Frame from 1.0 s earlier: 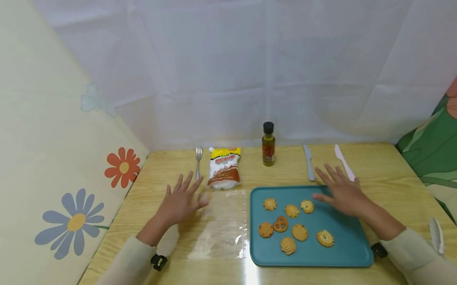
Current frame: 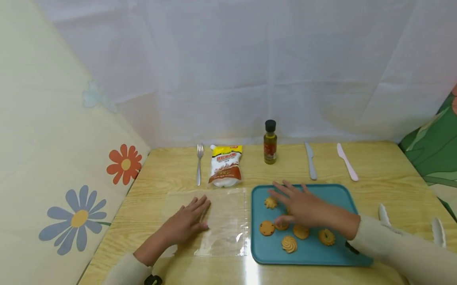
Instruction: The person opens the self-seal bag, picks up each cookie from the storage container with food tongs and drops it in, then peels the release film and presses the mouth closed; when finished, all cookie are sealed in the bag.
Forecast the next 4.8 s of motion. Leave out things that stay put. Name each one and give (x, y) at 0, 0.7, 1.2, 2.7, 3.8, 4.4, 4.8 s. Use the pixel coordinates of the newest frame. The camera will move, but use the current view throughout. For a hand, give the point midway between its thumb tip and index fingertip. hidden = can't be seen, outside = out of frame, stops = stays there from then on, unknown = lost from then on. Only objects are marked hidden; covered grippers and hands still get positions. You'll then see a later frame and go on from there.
left hand: (195, 210) (196, 211) (197, 211) (179, 214) (174, 204) stops
right hand: (255, 204) (233, 219) (231, 222) (232, 221) (232, 221) (232, 221) (235, 215)

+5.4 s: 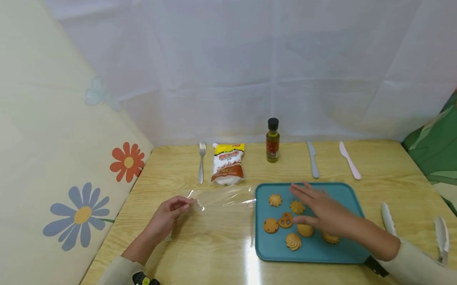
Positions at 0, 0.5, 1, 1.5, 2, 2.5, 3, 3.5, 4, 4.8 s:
white-tipped food tongs: (421, 241) (421, 241) (421, 241) (421, 241) (420, 248) (420, 248) (418, 245) (409, 238) (404, 233) (404, 233)
right hand: (275, 202) (330, 196) (354, 194) (374, 197) (376, 198) (375, 196) (375, 194) (365, 186) (360, 181) (371, 189)

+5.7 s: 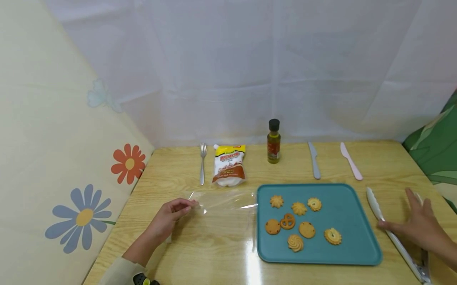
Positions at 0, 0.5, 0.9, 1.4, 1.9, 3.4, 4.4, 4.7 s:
white-tipped food tongs: (406, 234) (409, 233) (411, 228) (405, 217) (393, 205) (350, 195) (317, 195) (314, 196)
right hand: (376, 202) (375, 200) (378, 195) (372, 190) (353, 183) (323, 193) (292, 196) (290, 196)

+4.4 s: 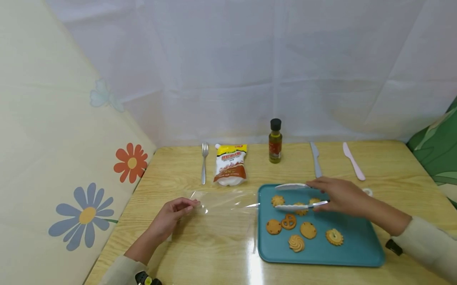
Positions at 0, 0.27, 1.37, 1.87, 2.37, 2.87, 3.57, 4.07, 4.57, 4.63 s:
white-tipped food tongs: (318, 196) (315, 196) (314, 195) (312, 194) (306, 193) (288, 195) (264, 200) (258, 204) (262, 204) (263, 204)
flower-shaped golden cookie: (278, 201) (278, 201) (276, 199) (274, 198) (267, 198) (251, 202) (229, 209) (224, 212) (236, 210) (237, 208)
right hand: (293, 196) (291, 196) (289, 195) (287, 195) (282, 194) (266, 197) (241, 203) (237, 206) (241, 206) (241, 206)

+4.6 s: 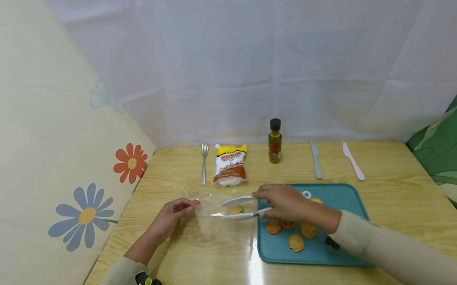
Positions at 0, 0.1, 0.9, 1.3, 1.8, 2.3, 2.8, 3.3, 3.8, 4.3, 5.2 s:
white-tipped food tongs: (262, 204) (263, 204) (289, 201) (315, 201) (341, 204) (360, 204) (365, 206) (364, 205) (363, 203) (363, 202) (357, 200)
right hand: (241, 206) (241, 206) (265, 202) (290, 201) (313, 205) (331, 204) (337, 206) (335, 205) (334, 204) (334, 203) (328, 201)

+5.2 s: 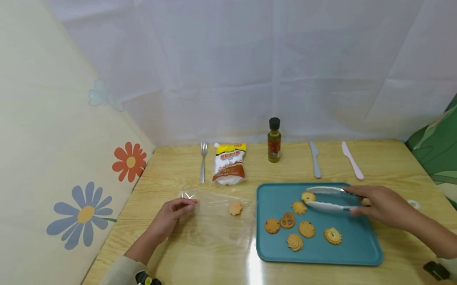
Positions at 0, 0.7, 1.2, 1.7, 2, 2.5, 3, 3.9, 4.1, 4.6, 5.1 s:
white-tipped food tongs: (356, 199) (336, 200) (302, 205) (276, 208) (267, 206) (267, 207) (267, 208) (296, 214) (304, 215) (329, 211) (343, 209)
pale swirl cookie with dark specks: (308, 197) (290, 201) (259, 211) (238, 214) (229, 212) (227, 214) stops
right hand: (327, 200) (310, 201) (280, 205) (256, 208) (246, 206) unknown

